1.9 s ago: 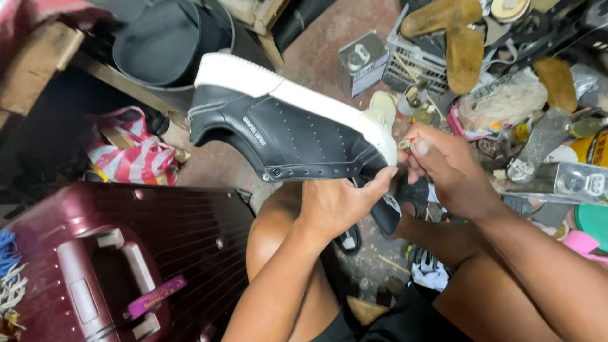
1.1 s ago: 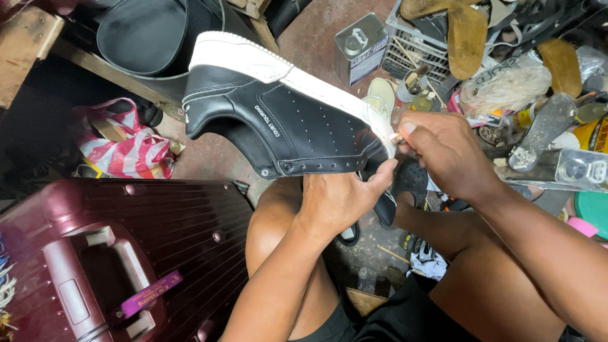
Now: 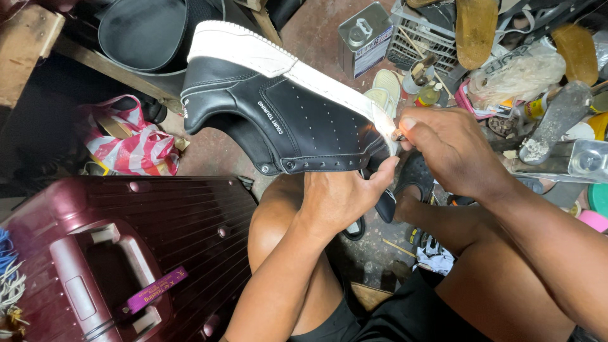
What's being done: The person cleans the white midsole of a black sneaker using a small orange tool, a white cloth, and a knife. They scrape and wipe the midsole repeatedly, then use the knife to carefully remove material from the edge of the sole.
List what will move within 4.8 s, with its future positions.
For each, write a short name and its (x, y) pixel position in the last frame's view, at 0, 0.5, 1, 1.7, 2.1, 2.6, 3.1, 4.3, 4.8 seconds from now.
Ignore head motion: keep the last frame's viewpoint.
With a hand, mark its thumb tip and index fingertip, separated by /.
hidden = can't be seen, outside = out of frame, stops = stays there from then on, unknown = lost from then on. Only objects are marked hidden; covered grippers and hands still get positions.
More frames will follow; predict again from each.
black sneaker with white sole: (291, 106) (291, 106) (292, 104) (327, 116) (327, 114) (335, 114) (342, 117) (360, 141) (362, 132)
orange lighter: (400, 134) (400, 137) (399, 135) (417, 151) (415, 166) (410, 181) (406, 187) (447, 94) (462, 75)
left hand: (393, 162)/(373, 128) (393, 161)/(375, 136) (392, 163)/(372, 132) (381, 197)/(370, 136) (348, 165)/(362, 133) (347, 199)/(363, 143) (350, 187)/(365, 145) (315, 113)/(361, 105) (366, 153)/(397, 127)
right hand: (413, 126)/(409, 143) (410, 127)/(404, 141) (411, 131)/(407, 141) (407, 185)/(411, 177) (393, 202)/(393, 193) (386, 219)/(377, 194) (377, 224)/(369, 198) (443, 128)/(430, 123) (469, 101)/(443, 96)

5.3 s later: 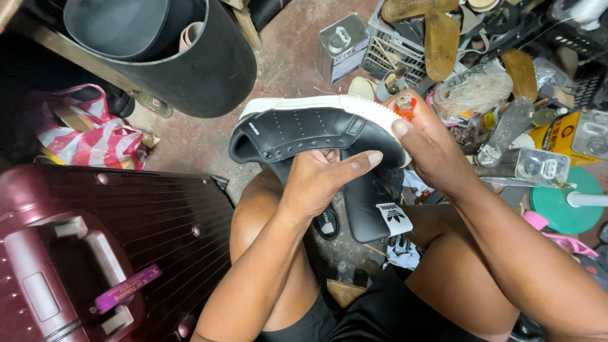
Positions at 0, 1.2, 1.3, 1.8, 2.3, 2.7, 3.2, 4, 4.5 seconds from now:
black sneaker with white sole: (321, 135) (320, 133) (324, 137) (309, 116) (341, 141) (375, 170) (461, 270) (416, 299) (398, 284)
orange lighter: (406, 107) (404, 180) (393, 187) (370, 151) stops
small piece of red sandpaper: hidden hidden hidden hidden hidden hidden (512, 271) outside (480, 328)
left hand: (374, 161)/(375, 130) (331, 142)/(314, 108) (320, 127)/(299, 94) (378, 120)/(370, 96) (398, 137)/(383, 114) (385, 166)/(364, 134) (490, 329)/(478, 270) outside outside/(463, 337)
right hand: (400, 123)/(382, 116) (416, 167)/(409, 159) (408, 161)/(401, 159) (436, 167)/(437, 161) (435, 252)/(430, 245) (433, 250)/(431, 244) (507, 265)/(513, 258) outside/(516, 338) (483, 320)/(487, 316)

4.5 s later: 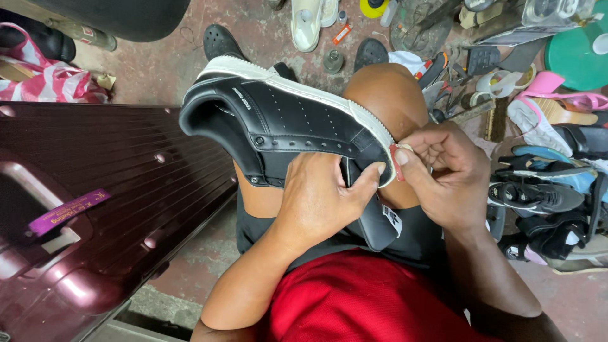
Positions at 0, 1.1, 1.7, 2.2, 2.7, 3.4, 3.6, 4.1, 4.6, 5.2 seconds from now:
small piece of red sandpaper: (400, 160) (437, 146) (408, 161) (398, 161) (394, 149) (407, 123) (403, 141) (391, 133) (400, 107) (385, 130)
left hand: (378, 169)/(368, 166) (380, 168)/(371, 161) (380, 170)/(372, 163) (378, 167)/(372, 161) (378, 170)/(372, 158) (378, 170)/(373, 156) (379, 170)/(375, 155) (381, 173)/(378, 157) (381, 175)/(374, 150) (380, 177)/(372, 154)
right hand: (402, 151)/(407, 146) (434, 162)/(435, 131) (409, 162)/(408, 152) (395, 159)/(400, 154) (392, 154)/(397, 147) (405, 130)/(413, 121) (401, 144)/(404, 135) (388, 139)/(392, 133) (402, 117)/(406, 108) (379, 135)/(383, 131)

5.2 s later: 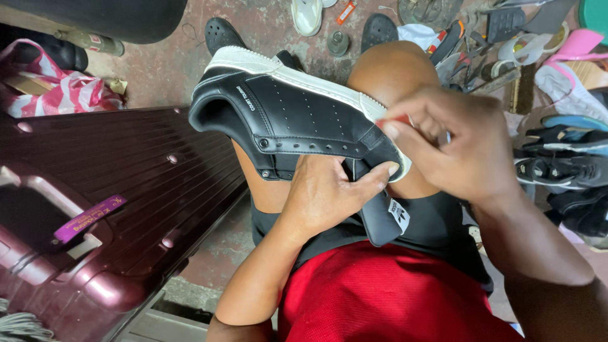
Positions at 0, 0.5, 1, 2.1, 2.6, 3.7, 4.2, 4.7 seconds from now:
black sneaker with white sole: (298, 116) (304, 118) (319, 123) (318, 120) (314, 117) (360, 146) (372, 129) (365, 133)
small piece of red sandpaper: (391, 122) (443, 140) (426, 141) (438, 145) (436, 153) (502, 125) (498, 113) (475, 122)
left hand: (388, 172)/(379, 148) (394, 168)/(389, 151) (408, 169)/(402, 154) (414, 155)/(404, 141) (412, 152)/(401, 144) (422, 179)/(426, 148) (385, 126)/(392, 117) (378, 141)/(394, 119)
right hand: (385, 127)/(389, 123) (432, 143)/(435, 137) (421, 145)/(425, 136) (435, 148)/(445, 141) (428, 149)/(442, 145) (512, 128)/(523, 119) (505, 109)/(507, 108) (472, 122)/(480, 110)

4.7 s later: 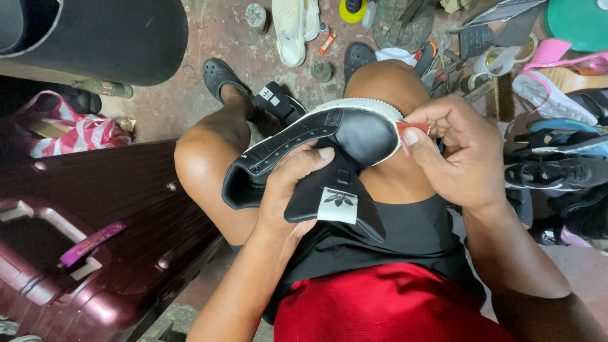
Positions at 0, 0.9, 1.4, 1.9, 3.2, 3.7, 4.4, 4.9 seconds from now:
black sneaker with white sole: (312, 147) (309, 149) (311, 148) (309, 154) (290, 158) (291, 160) (290, 162) (299, 157)
small piece of red sandpaper: (410, 131) (407, 133) (402, 127) (401, 138) (383, 168) (391, 154) (382, 167) (421, 139)
left hand: (323, 153)/(337, 133) (337, 177)/(349, 138) (346, 184)/(353, 146) (372, 176)/(368, 153) (369, 184)/(362, 170) (368, 185)/(359, 169) (367, 184)/(360, 169) (370, 190)/(364, 176)
right hand: (408, 131)/(412, 121) (406, 138)/(410, 124) (396, 130)/(399, 115) (403, 141)/(405, 131) (379, 170)/(383, 163) (390, 157)/(394, 146) (384, 169)/(387, 163) (418, 142)/(439, 127)

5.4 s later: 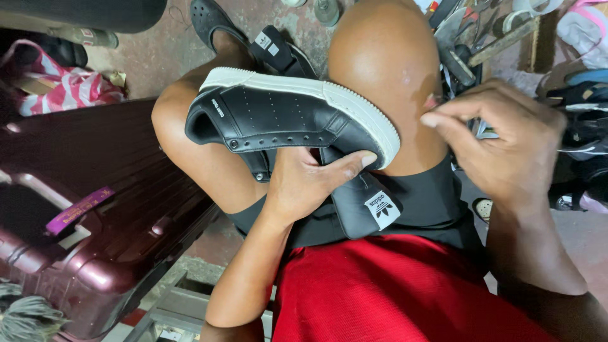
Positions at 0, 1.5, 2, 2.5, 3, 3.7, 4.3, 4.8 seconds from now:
black sneaker with white sole: (290, 116) (270, 124) (260, 126) (267, 124) (260, 124) stops
small piece of red sandpaper: (432, 103) (392, 147) (380, 136) (404, 130) (375, 130) (364, 111) (362, 125) (375, 140)
right hand: (433, 113)/(446, 113) (393, 148)/(396, 135) (386, 138)/(384, 126) (401, 127)/(405, 120) (383, 131)/(379, 121) (375, 117)/(373, 103) (373, 132)/(371, 121) (377, 138)/(375, 126)

